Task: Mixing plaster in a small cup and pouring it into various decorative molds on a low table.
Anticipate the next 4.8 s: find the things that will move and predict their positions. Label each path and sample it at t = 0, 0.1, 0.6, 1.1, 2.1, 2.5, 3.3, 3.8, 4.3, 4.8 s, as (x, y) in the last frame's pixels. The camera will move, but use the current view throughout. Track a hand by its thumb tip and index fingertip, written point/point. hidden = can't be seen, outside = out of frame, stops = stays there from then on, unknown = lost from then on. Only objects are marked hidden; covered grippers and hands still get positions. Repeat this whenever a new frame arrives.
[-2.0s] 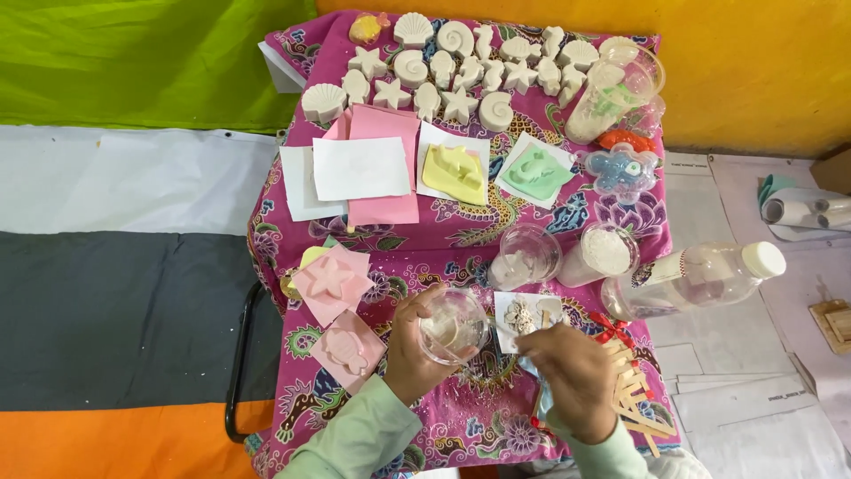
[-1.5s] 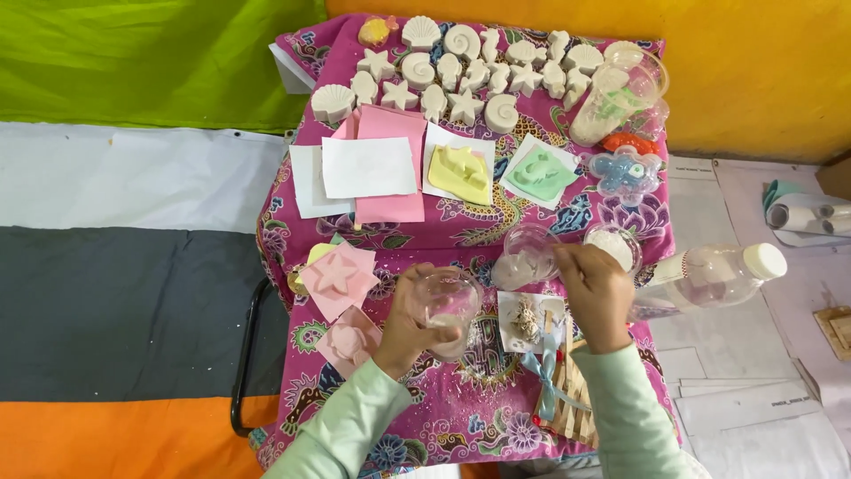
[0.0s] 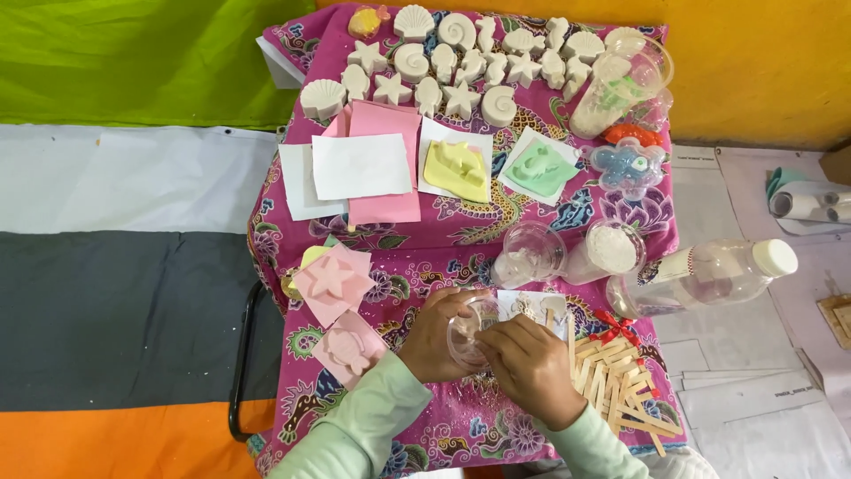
small metal spoon: hidden hidden (477, 340) (476, 341) (482, 328) (481, 348) (490, 324) (482, 342) (479, 340) (476, 315)
left hand: (494, 358)/(471, 312) (495, 363)/(474, 316) (494, 362)/(473, 317) (499, 361)/(478, 326) (497, 361)/(480, 321) (495, 371)/(477, 321) (497, 378)/(480, 320) (496, 384)/(493, 308) (496, 376)/(477, 337) (496, 377)/(484, 299)
right hand: (487, 343)/(481, 336) (493, 338)/(486, 329) (490, 353)/(485, 346) (486, 353)/(486, 352) (500, 340)/(492, 334) (505, 352)/(496, 351) (510, 329)/(509, 320) (501, 346)/(495, 347) (500, 354)/(495, 344) (496, 314)/(491, 312)

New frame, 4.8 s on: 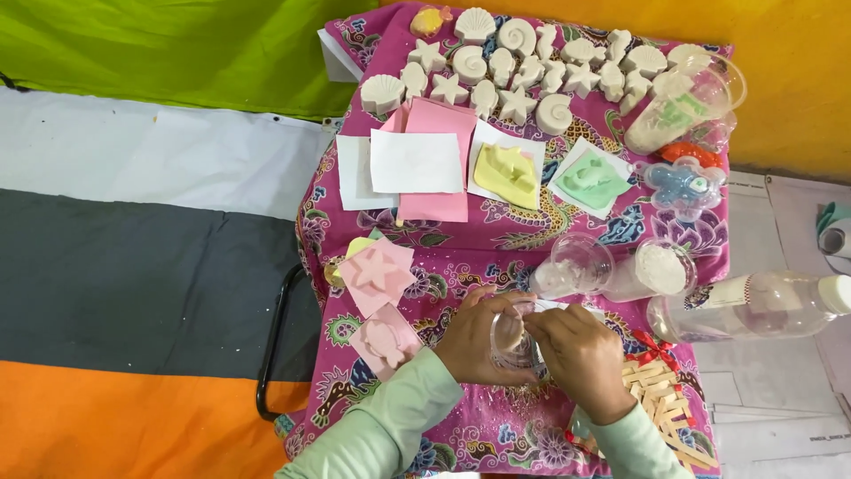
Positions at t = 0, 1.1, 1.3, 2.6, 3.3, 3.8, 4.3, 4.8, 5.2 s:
small metal spoon: (516, 321) hidden hidden hidden hidden hidden hidden hidden (510, 339)
right hand: (537, 322)/(532, 319) (526, 336)/(526, 337) (519, 339)/(517, 337) (520, 338)/(518, 335) (520, 343)/(512, 334) (535, 332)/(531, 336) (529, 336)/(531, 330) (524, 355)/(516, 346) (530, 345)/(522, 339)

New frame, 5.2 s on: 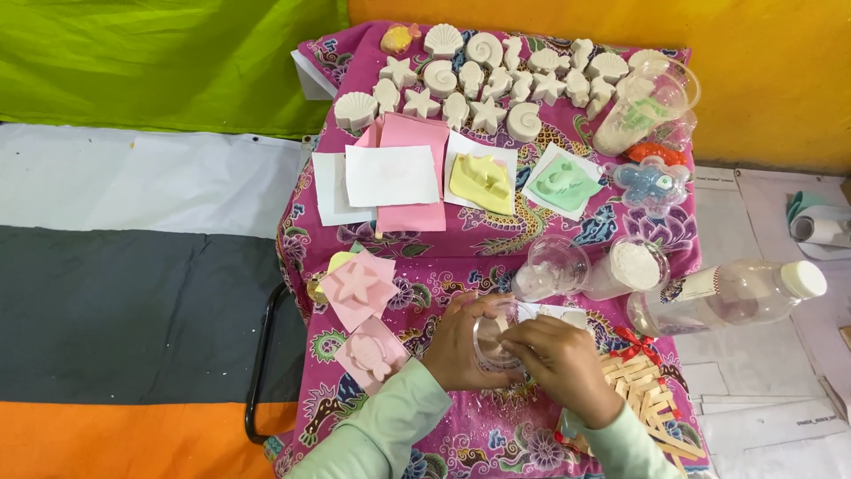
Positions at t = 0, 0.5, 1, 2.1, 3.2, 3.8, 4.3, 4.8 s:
clear plastic mixing cup: (497, 334) (495, 334) (494, 343) (498, 352) stops
small metal spoon: (492, 341) hidden hidden (505, 340) (495, 356) (496, 361) (494, 360) (509, 359)
left hand: (521, 381)/(498, 312) (517, 374)/(503, 304) (510, 392)/(518, 308) (502, 391)/(517, 316) (488, 403)/(519, 330) (493, 408)/(519, 331) (493, 404)/(519, 328) (496, 401)/(521, 326)
right hand: (511, 346)/(503, 340) (503, 347)/(504, 346) (505, 358)/(494, 347) (520, 354)/(520, 344) (514, 385)/(501, 376) (525, 384)/(508, 377) (524, 380)/(506, 371) (534, 393)/(520, 382)

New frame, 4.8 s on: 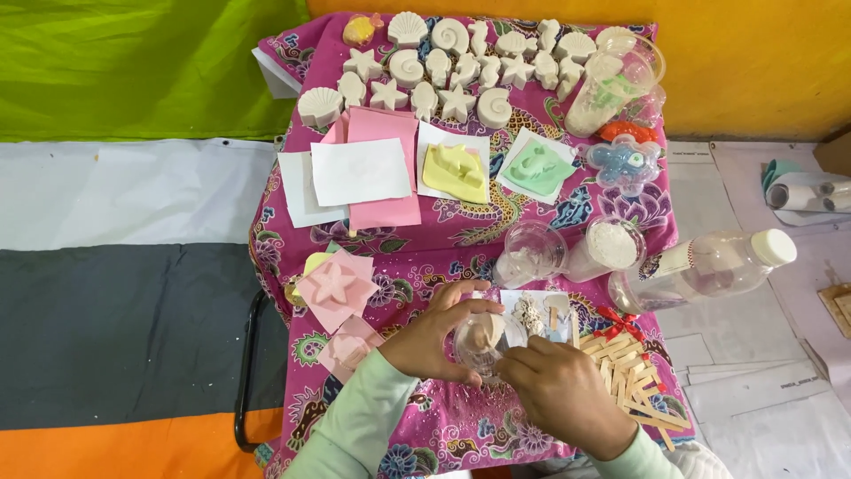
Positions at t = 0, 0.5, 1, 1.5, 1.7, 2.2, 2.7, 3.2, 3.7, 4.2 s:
clear plastic mixing cup: (480, 341) (483, 342) (481, 342) (479, 328) (477, 314) (475, 300) (505, 317) (520, 316) (509, 296) (509, 306)
small metal spoon: (491, 346) (494, 339) (487, 345) hidden hidden hidden (525, 295) (544, 280) (532, 280) (528, 278)
left hand: (480, 389)/(501, 313) (478, 389)/(501, 312) (476, 392)/(501, 314) (489, 371)/(496, 292) (495, 358)/(491, 275) (503, 305)/(501, 247) (507, 236)/(568, 259) (550, 233)/(601, 285) (536, 228)/(551, 248) (566, 235)/(574, 271)
right hand: (517, 378)/(503, 368) (516, 371)/(506, 367) (516, 370)/(497, 362) (505, 341)/(497, 334) (493, 317)/(500, 324) (501, 273)/(487, 281) (549, 259)/(531, 265) (582, 242)/(563, 256) (568, 262)/(553, 262) (581, 267)/(567, 273)

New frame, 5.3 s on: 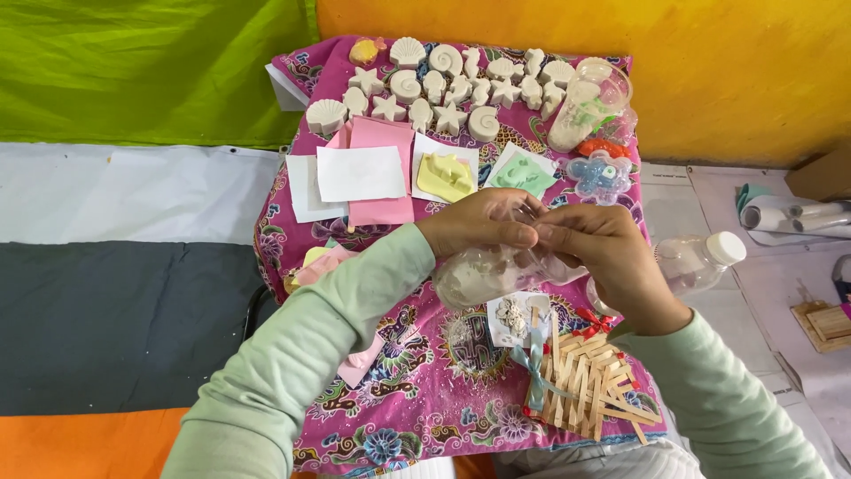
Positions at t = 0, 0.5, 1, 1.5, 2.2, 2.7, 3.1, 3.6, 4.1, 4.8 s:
clear plastic mixing cup: (489, 263) (516, 264) (490, 310) (471, 326) (451, 282) (451, 272) stops
small metal spoon: (511, 250) (524, 259) (483, 304) (477, 338) hidden hidden hidden hidden hidden hidden
pink turtle mold: (359, 363) (359, 363) (359, 363) (359, 363) (359, 363) (359, 363) (359, 363) (278, 335) (310, 329) (369, 323)
yellow shell mold: (314, 254) (314, 254) (314, 254) (314, 254) (314, 254) (314, 254) (314, 254) (314, 254) (304, 252) (333, 285)
left hand: (532, 235)/(548, 221) (530, 302)/(551, 216) (528, 342)/(482, 274) (493, 370)/(465, 287) (475, 303)/(437, 259) (390, 296)/(328, 260) (307, 313)/(289, 299) (312, 303)/(302, 292) (307, 300)/(298, 290) (298, 290)/(297, 279)
right hand: (544, 235)/(534, 231) (541, 252)/(532, 257) (495, 304)/(489, 299) (502, 335)/(481, 319) (449, 292)/(454, 277) (488, 317)/(499, 292) (454, 380)/(451, 366) (331, 365)/(351, 341) (373, 347)/(373, 326) (426, 349)/(413, 343)

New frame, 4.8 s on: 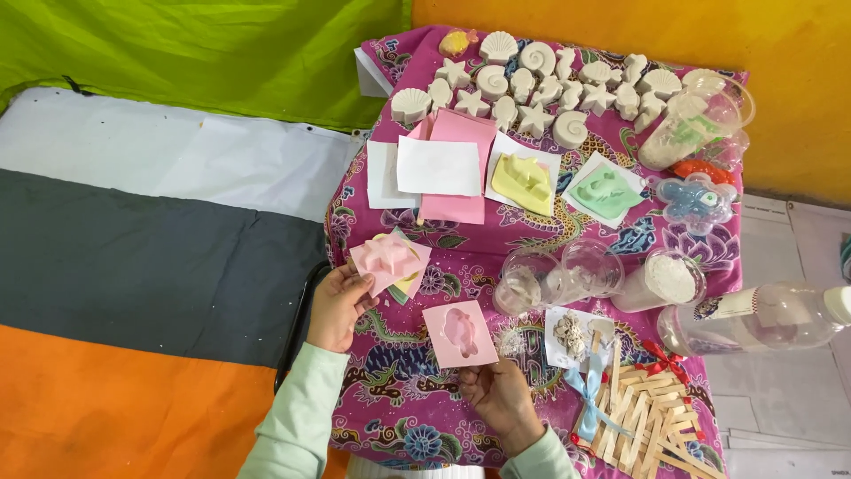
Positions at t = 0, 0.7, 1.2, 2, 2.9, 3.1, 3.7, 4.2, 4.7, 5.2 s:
pink turtle mold: (460, 334) (473, 347) (445, 377) (512, 356) (430, 345) (436, 343) (447, 354) (441, 353) stops
pink starfish mold: (387, 261) (395, 262) (395, 262) (395, 262) (391, 259) (392, 258) (382, 236) (385, 245) (401, 259) (414, 250)
yellow shell mold: (406, 281) (409, 282) (409, 282) (409, 282) (409, 282) (409, 282) (409, 282) (398, 273) (388, 253) (381, 237)
left hand: (368, 279)/(367, 269) (376, 287)/(349, 283) (376, 322)/(418, 287) (522, 313)/(483, 259) (378, 285)/(356, 274) (380, 282)/(365, 269) (359, 255)/(355, 236) (368, 259)/(355, 241) (388, 281)/(376, 258) (384, 266)/(370, 258)
right hand: (484, 359)/(471, 350) (500, 367)/(484, 361) (459, 408)/(463, 387) (541, 380)/(524, 375) (448, 350)/(443, 345) (457, 345)/(452, 340) (472, 353)/(487, 333) (413, 273)/(423, 269) (418, 263)/(430, 254) (434, 254)/(443, 246)

